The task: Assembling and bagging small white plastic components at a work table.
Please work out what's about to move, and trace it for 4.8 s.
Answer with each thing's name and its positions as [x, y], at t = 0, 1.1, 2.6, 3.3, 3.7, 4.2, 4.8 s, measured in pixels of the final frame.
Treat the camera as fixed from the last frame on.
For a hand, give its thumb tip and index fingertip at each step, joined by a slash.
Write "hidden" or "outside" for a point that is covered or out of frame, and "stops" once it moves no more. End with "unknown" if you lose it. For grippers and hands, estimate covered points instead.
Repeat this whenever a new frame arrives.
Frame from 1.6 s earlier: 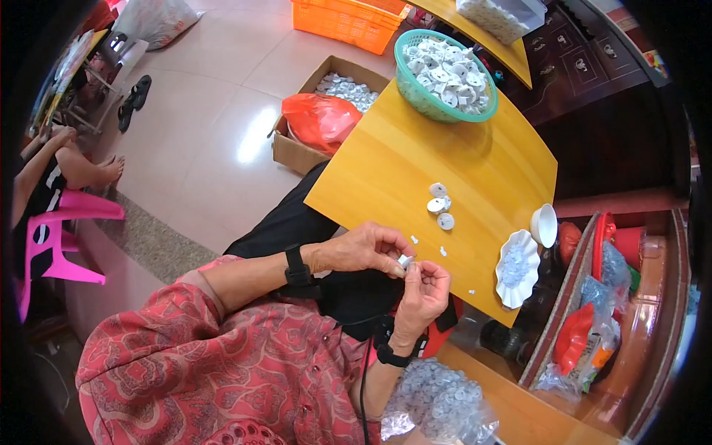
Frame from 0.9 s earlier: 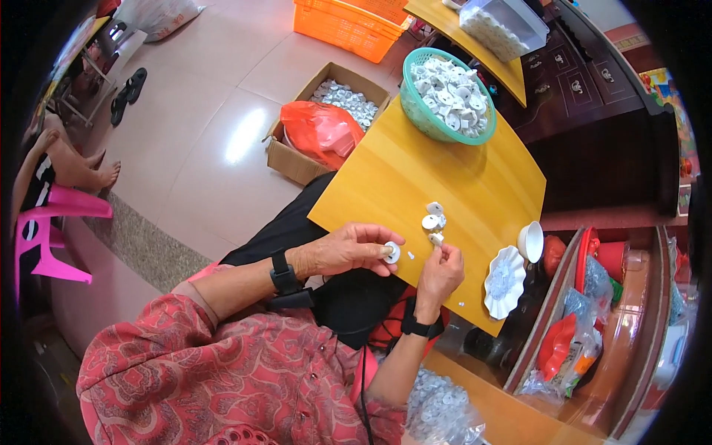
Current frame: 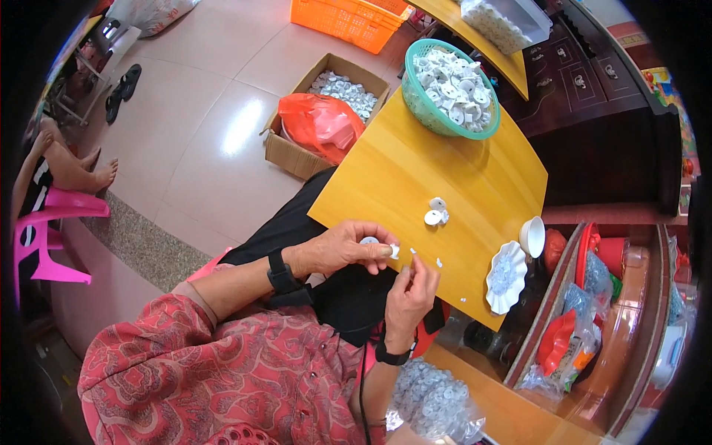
white plastic disc: [369, 241] [371, 248] stops
white plastic disc: [394, 251] [396, 258] [396, 265] [395, 271] [394, 270] [394, 260] [394, 262]
tiny clear plastic pin: [413, 251] [414, 275] hidden hidden hidden hidden hidden
left hand: [389, 248]/[394, 253] [386, 252]/[398, 249] [387, 257]/[396, 253] [389, 271]/[397, 262] [389, 273]/[397, 263] [388, 263]/[398, 254] [388, 263]/[397, 256]
right hand: [406, 268]/[415, 259] [415, 280]/[419, 281] [405, 272]/[416, 272] [403, 273]/[413, 272] [403, 271]/[414, 271] stops

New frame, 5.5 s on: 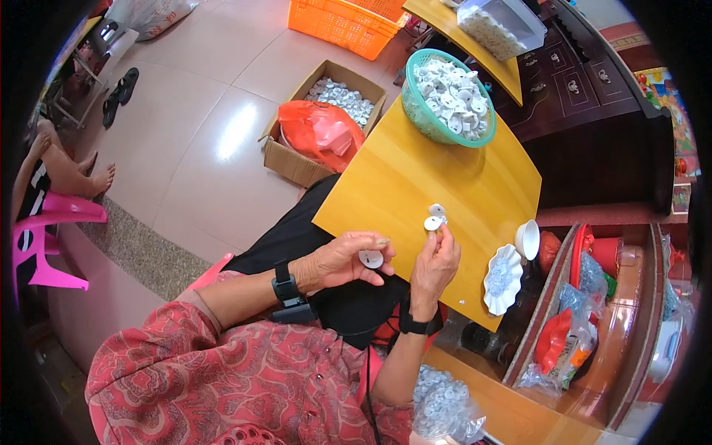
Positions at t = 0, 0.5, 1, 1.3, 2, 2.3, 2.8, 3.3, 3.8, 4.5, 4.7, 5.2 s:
white plastic disc: [433, 224] [414, 247] [394, 266] stops
tiny clear plastic pin: hidden hidden hidden [430, 272] [417, 275] [414, 280] [416, 279] hidden hidden hidden hidden hidden
left hand: [382, 241]/[392, 249] [384, 247]/[392, 248] [390, 261]/[397, 267] [388, 260]/[393, 263] [388, 259]/[395, 259] [386, 256]/[396, 256] [386, 252]/[397, 253] [386, 255]/[400, 255] [389, 265]/[400, 259] [389, 258]/[398, 256] [390, 262]/[399, 259] [392, 265]/[400, 261]
right hand: [435, 237]/[443, 228] [419, 255]/[421, 254] [419, 279]/[419, 277] [431, 284]/[435, 275] [413, 291]/[423, 279] [415, 287]/[421, 282] [422, 285]/[423, 287] [400, 278]/[407, 279] [398, 276]/[405, 278] stops

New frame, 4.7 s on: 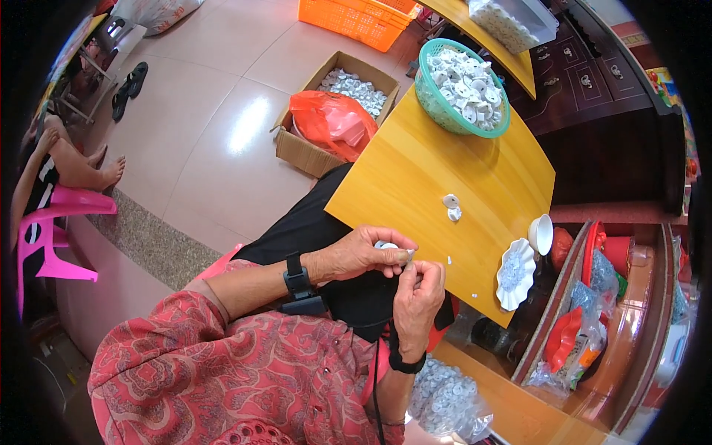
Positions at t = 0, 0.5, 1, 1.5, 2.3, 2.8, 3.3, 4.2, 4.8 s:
left hand: [403, 252]/[413, 250] [405, 256]/[413, 252] [402, 244]/[414, 245] stops

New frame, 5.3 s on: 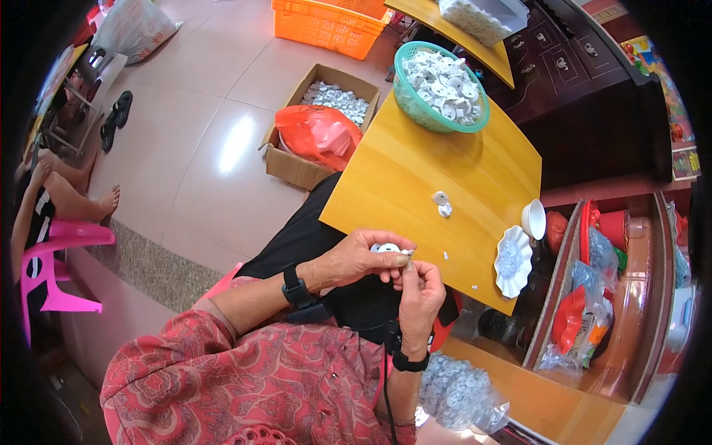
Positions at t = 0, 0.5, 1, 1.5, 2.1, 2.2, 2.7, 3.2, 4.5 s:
white plastic disc: [406, 254] [404, 250] [404, 253] [405, 249] [401, 243] [400, 240] [386, 245] [395, 240] [397, 244]
white plastic disc: [445, 209] [445, 209] [445, 209] [445, 209] [445, 209] [445, 209] [443, 211] [437, 222] [437, 222]
left hand: [401, 257]/[413, 249] [398, 254]/[408, 246] [397, 253]/[409, 246] [395, 244]/[409, 239] [391, 235]/[402, 232] [391, 232]/[402, 230] [383, 225]/[393, 231] [387, 224]/[397, 227] [390, 229]/[398, 231]
right hand: [410, 263]/[406, 267] [406, 261]/[406, 264] [406, 262]/[408, 265] [414, 258]/[408, 259] [407, 251]/[406, 255] [416, 247]/[414, 250] [443, 224]/[453, 208] [429, 243]/[431, 243] [405, 251]/[405, 255]

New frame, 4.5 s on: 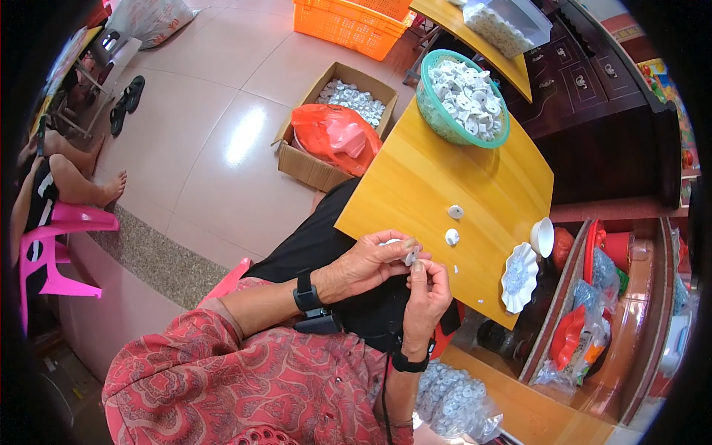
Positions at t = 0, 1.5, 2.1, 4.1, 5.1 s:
white plastic disc: [452, 237] [434, 257] [408, 256] [414, 266] [414, 264]
left hand: [406, 242]/[413, 244] [413, 241]/[420, 239] [409, 251]/[413, 252] [412, 273]/[421, 257] [411, 272]/[420, 259]
right hand: [418, 263]/[418, 267] [445, 263]/[445, 256] [450, 292]/[459, 273] [416, 276]/[427, 278] [416, 274]/[425, 276]

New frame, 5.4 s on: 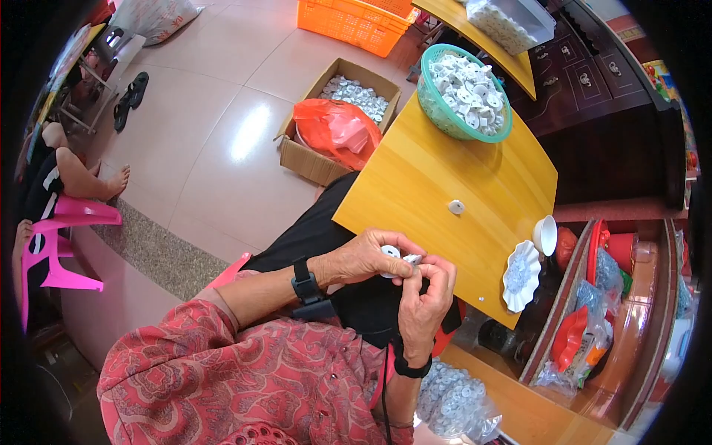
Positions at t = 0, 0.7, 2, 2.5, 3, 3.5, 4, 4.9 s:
white plastic disc: [456, 207] [456, 207] [427, 255] [419, 255] stops
left hand: [411, 268]/[419, 255] [409, 260]/[418, 251] [416, 255]/[421, 249] stops
right hand: [414, 270]/[422, 271] [414, 264]/[418, 268] [426, 268]/[433, 271] [498, 302]/[504, 295] [493, 295]/[505, 278] [496, 290]/[506, 278] [497, 281]/[504, 279] [477, 278]/[477, 274]

